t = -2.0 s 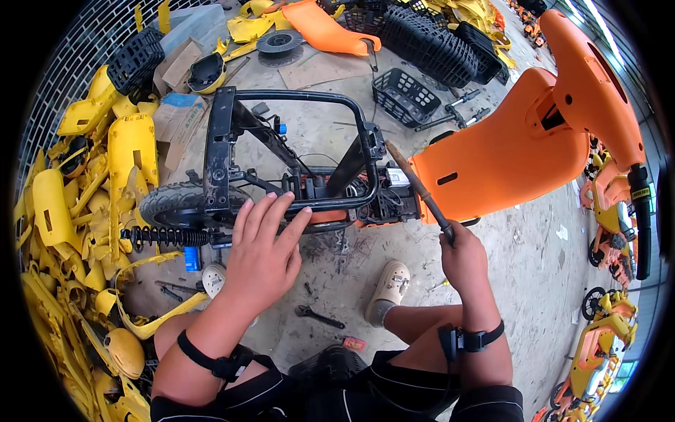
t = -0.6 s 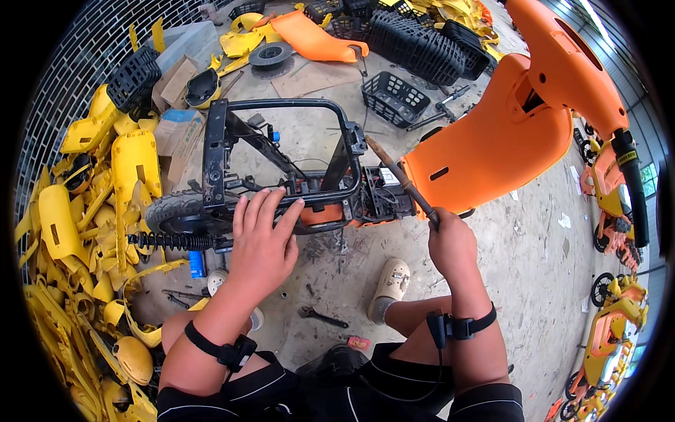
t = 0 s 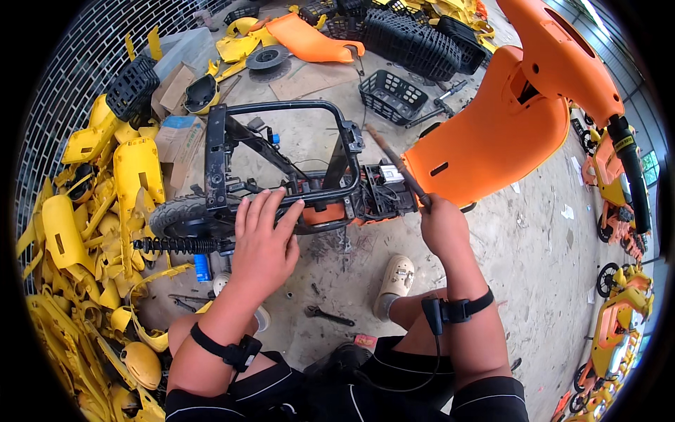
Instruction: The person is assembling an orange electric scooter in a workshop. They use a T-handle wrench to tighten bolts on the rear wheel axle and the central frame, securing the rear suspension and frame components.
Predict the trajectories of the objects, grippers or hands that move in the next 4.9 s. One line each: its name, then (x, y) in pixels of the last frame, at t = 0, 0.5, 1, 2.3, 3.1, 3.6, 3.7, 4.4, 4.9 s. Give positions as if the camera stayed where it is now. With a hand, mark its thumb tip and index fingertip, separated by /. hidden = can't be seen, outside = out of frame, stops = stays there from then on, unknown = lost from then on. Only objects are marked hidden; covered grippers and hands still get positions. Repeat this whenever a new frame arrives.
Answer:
rusty metal rod tool with black handle: (399, 167) (357, 171) (308, 219) (274, 216) (273, 218) (270, 218) (270, 217) (266, 213) (274, 201)
left hand: (290, 238)/(298, 203) (284, 237)/(293, 219) (197, 190)/(205, 185) (192, 176)/(199, 157) (192, 178)/(205, 161) (192, 182)/(201, 162) (191, 181)/(201, 161) (192, 178)/(200, 159) (198, 177)/(201, 158)
right hand: (427, 210)/(429, 204) (365, 236)/(363, 235) (339, 270)/(339, 265) (315, 242)/(329, 239) (315, 242)/(327, 237) (320, 247)/(321, 241) (321, 248)/(320, 241) (310, 247)/(318, 240) (321, 224)/(332, 211)

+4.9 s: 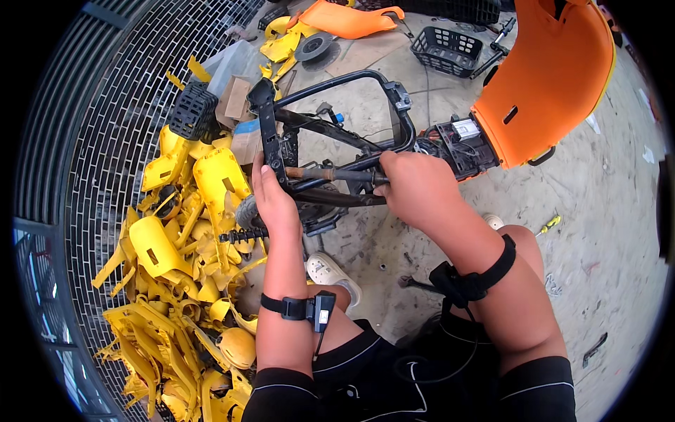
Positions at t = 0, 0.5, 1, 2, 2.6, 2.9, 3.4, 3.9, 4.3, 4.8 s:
rusty metal rod tool with black handle: (335, 175) (335, 185) (384, 119) (432, 219) (440, 205) (439, 201) (447, 202) (441, 194) (437, 192) (436, 195)
left hand: (262, 168)/(264, 153) (265, 163)/(264, 149) (280, 159)/(265, 150) (280, 161)/(268, 146) (286, 165)/(272, 147) (287, 164)/(273, 147) (292, 160)/(280, 144) (287, 161)/(280, 147) (283, 164)/(278, 150) (277, 164)/(272, 150)
right hand: (386, 189)/(395, 174) (375, 203)/(395, 204) (424, 168)/(432, 170) (432, 233)/(437, 239) (441, 219)/(446, 230) (440, 214)/(445, 221) (450, 231)/(454, 228) (443, 217)/(446, 214) (439, 208)/(444, 206) (439, 208)/(442, 207)

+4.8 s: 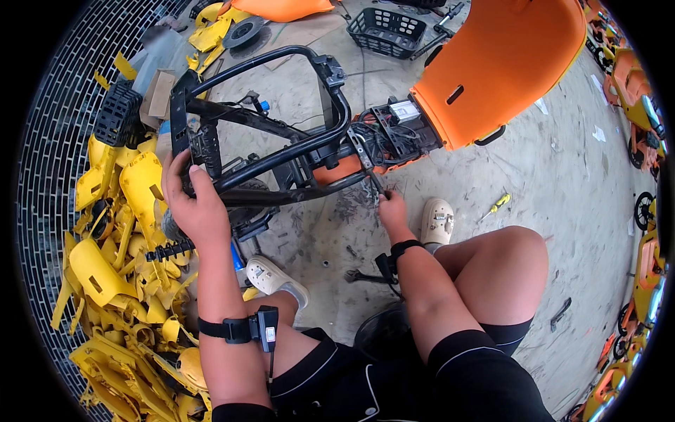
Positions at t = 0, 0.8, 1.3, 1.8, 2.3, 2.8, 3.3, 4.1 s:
rusty metal rod tool with black handle: (377, 181) (374, 188) (377, 193) (376, 191) (378, 195) (379, 193) (373, 193) (382, 193)
left hand: (194, 167)/(187, 151) (174, 169)/(175, 153) (168, 170)/(169, 147) (175, 174)/(178, 150) (173, 171)/(176, 149) (177, 174)/(182, 154) (177, 167)/(183, 148) (179, 168)/(186, 151)
right hand: (381, 195)/(384, 194) (377, 205)/(383, 208) (379, 207)/(385, 211) (377, 205)/(383, 211) (380, 213)/(383, 218) (383, 212)/(388, 215) (377, 218)/(377, 225) (384, 214)/(387, 219)

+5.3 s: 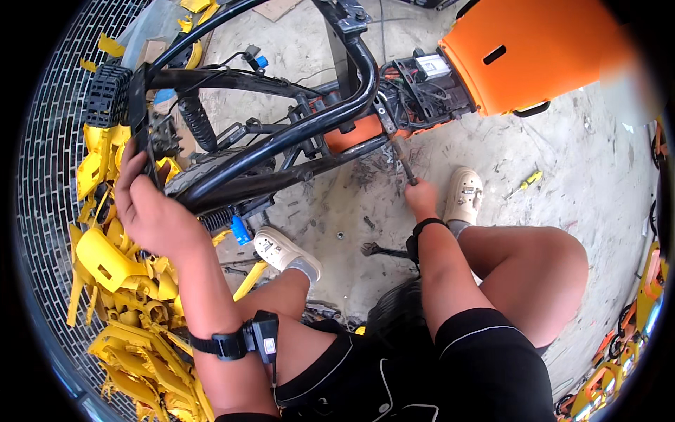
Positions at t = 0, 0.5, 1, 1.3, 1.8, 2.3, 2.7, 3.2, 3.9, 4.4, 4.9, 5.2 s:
rusty metal rod tool with black handle: (404, 161) (401, 148) (398, 151) (399, 144) (396, 149) (401, 143) (398, 149) stops
left hand: (137, 176)/(143, 152) (145, 163)/(149, 141) (139, 175)/(143, 152) (144, 160)/(149, 140) (137, 173)/(142, 151) (144, 158)/(150, 139) (139, 175)/(146, 153) (139, 167)/(146, 143) (137, 162)/(144, 138) (133, 163)/(140, 143) stops
right hand: (408, 184)/(410, 184) (402, 167)/(409, 170) (400, 168)/(408, 171) (401, 164)/(405, 168) (400, 168)/(402, 169) (400, 162)/(402, 166) (400, 165)/(405, 166) (396, 160)/(397, 166) (396, 164)/(400, 169) (395, 165)/(398, 171) (394, 165)/(397, 170) (391, 167)/(394, 178)

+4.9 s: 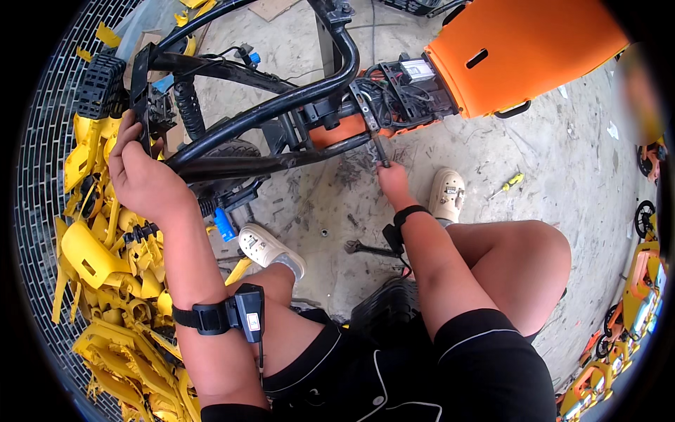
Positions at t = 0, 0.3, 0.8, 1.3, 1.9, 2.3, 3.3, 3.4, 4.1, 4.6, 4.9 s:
rusty metal rod tool with black handle: (381, 151) (381, 151) (378, 152) (380, 151) (384, 148) (381, 150) (381, 149) (385, 148) (379, 149) (387, 163) (381, 177)
left hand: (131, 141)/(137, 123) (130, 142)/(137, 122) (129, 145)/(136, 122) (130, 140)/(137, 121) (130, 142)/(137, 120) (129, 143)/(135, 121) (136, 136)/(143, 119) (137, 136)/(143, 118) (127, 148)/(133, 125) (138, 128)/(147, 111) (137, 126)/(147, 108)
right hand: (378, 164)/(380, 169) (375, 165)/(377, 176) (374, 165)/(376, 174) (380, 161)/(392, 165) (382, 163)/(385, 171) (372, 165)/(386, 172) (379, 162)/(383, 170) (380, 161)/(384, 169) (380, 163)/(384, 170) (383, 185)/(387, 195) (377, 203)/(380, 213)

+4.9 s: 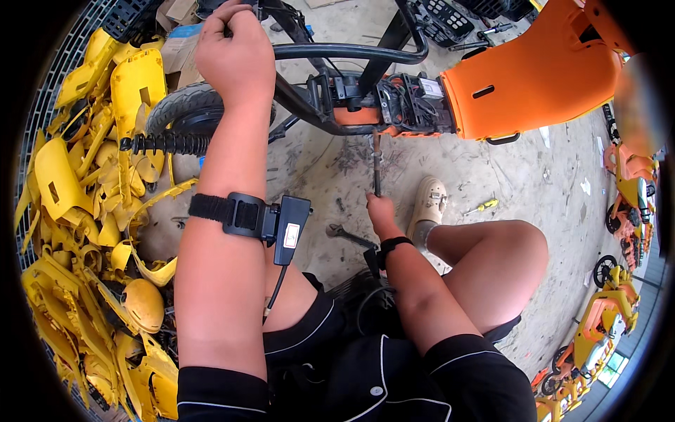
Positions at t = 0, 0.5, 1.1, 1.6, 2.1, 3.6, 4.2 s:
rusty metal rod tool with black handle: (377, 171) (354, 141) (355, 134) (355, 120) (357, 134) (347, 148) (358, 141)
left hand: (236, 14)/(249, 8) (235, 19)/(250, 12) (231, 16)/(244, 9) (229, 20)/(247, 8) (230, 34)/(246, 21) (225, 39)/(237, 21) (218, 43)/(229, 23)
right hand: (368, 193)/(368, 204) (348, 165)/(349, 174) (350, 146)/(354, 153) (350, 128)/(355, 134) (354, 157)/(362, 156) (336, 176)/(338, 181) (360, 165)/(365, 165)

